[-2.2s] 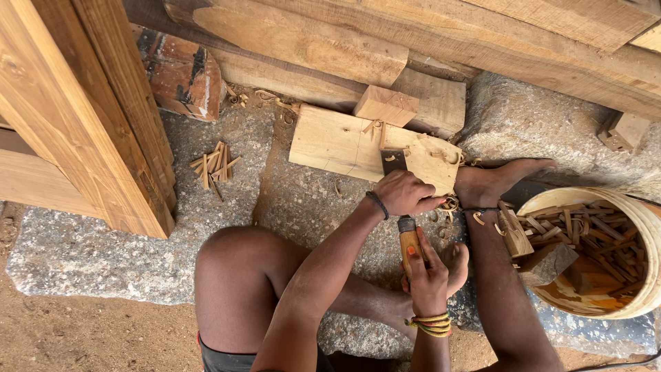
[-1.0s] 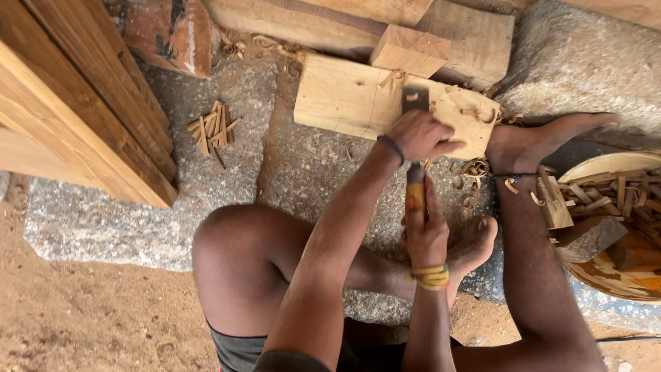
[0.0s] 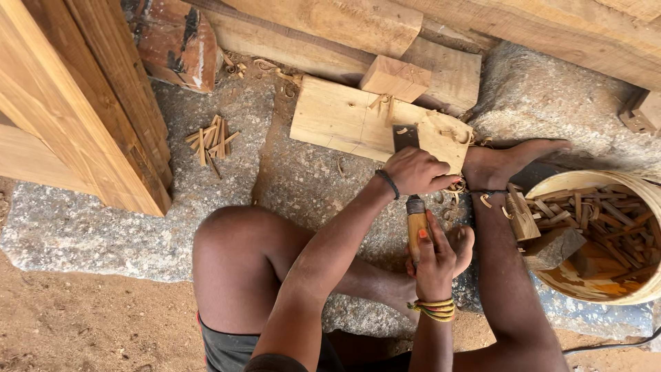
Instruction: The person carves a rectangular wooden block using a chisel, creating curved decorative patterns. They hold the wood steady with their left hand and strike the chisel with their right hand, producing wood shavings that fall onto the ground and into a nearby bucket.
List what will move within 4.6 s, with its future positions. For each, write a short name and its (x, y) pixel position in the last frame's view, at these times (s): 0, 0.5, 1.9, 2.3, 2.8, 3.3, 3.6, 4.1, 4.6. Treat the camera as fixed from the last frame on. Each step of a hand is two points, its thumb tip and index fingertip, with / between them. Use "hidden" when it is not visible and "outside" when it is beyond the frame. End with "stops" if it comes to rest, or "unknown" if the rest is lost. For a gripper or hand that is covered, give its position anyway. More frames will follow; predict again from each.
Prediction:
wide chisel with wooden handle: (414, 196) (414, 193) (404, 159) (407, 167) (413, 190) (409, 182) (405, 172) (395, 160) (433, 206)
left hand: (457, 182)/(437, 176) (455, 175)/(434, 174) (450, 142)/(430, 138) (453, 150)/(442, 142) (457, 172)/(441, 167) (450, 157)/(433, 158) (445, 147)/(427, 149) (439, 141)/(423, 137) (387, 127)/(379, 102)
right hand: (425, 234)/(426, 213) (422, 234)/(426, 209) (404, 189)/(415, 171) (415, 200)/(417, 179) (422, 235)/(426, 215) (412, 222)/(420, 200) (405, 206)/(416, 185) (399, 193)/(407, 173) (430, 243)/(448, 232)

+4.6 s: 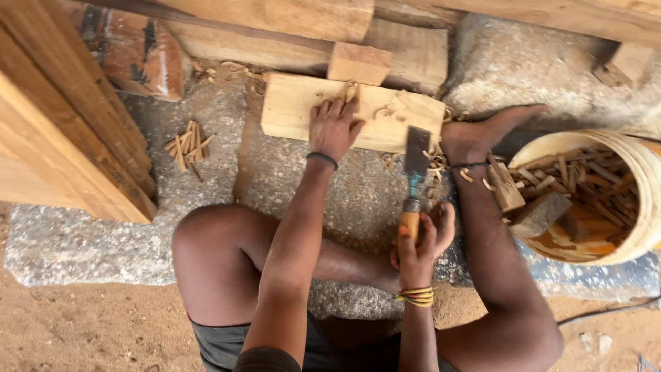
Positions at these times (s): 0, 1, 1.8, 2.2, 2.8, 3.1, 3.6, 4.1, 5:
wide chisel with wooden handle: (412, 193) (400, 189) (376, 169) (375, 159) (452, 180) (418, 193) (418, 196) (411, 178) (417, 179)
thin pale wooden peg: (355, 95) (358, 98) (358, 98) (366, 99) (377, 102) (361, 101) hidden hidden hidden
left hand: (364, 122)/(353, 99) (404, 151)/(399, 120) (418, 143)/(402, 144) (419, 135)/(405, 135) (391, 123)/(367, 102) (362, 119)/(351, 113) (204, 103)/(188, 103) (199, 132)/(195, 136) (549, 166)/(547, 160)
right hand: (412, 229)/(429, 217) (400, 229)/(410, 209) (374, 207)/(387, 186) (372, 189)/(384, 170) (445, 215)/(452, 199) (412, 233)/(424, 217) (414, 232)/(423, 216) (404, 221)/(418, 205) (395, 225)/(417, 203)

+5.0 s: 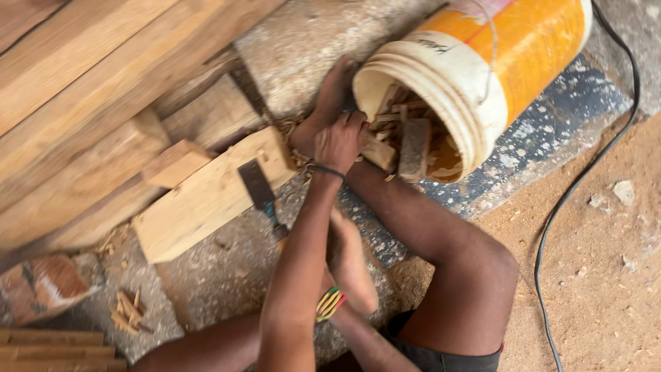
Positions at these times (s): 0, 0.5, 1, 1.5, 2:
short brown wooden stick: hidden hidden (353, 108) (208, 206) (197, 188)
left hand: (367, 124)/(361, 120) (374, 98)/(374, 96) (353, 122)/(348, 115) (212, 203)/(207, 205) (206, 191)/(199, 196)

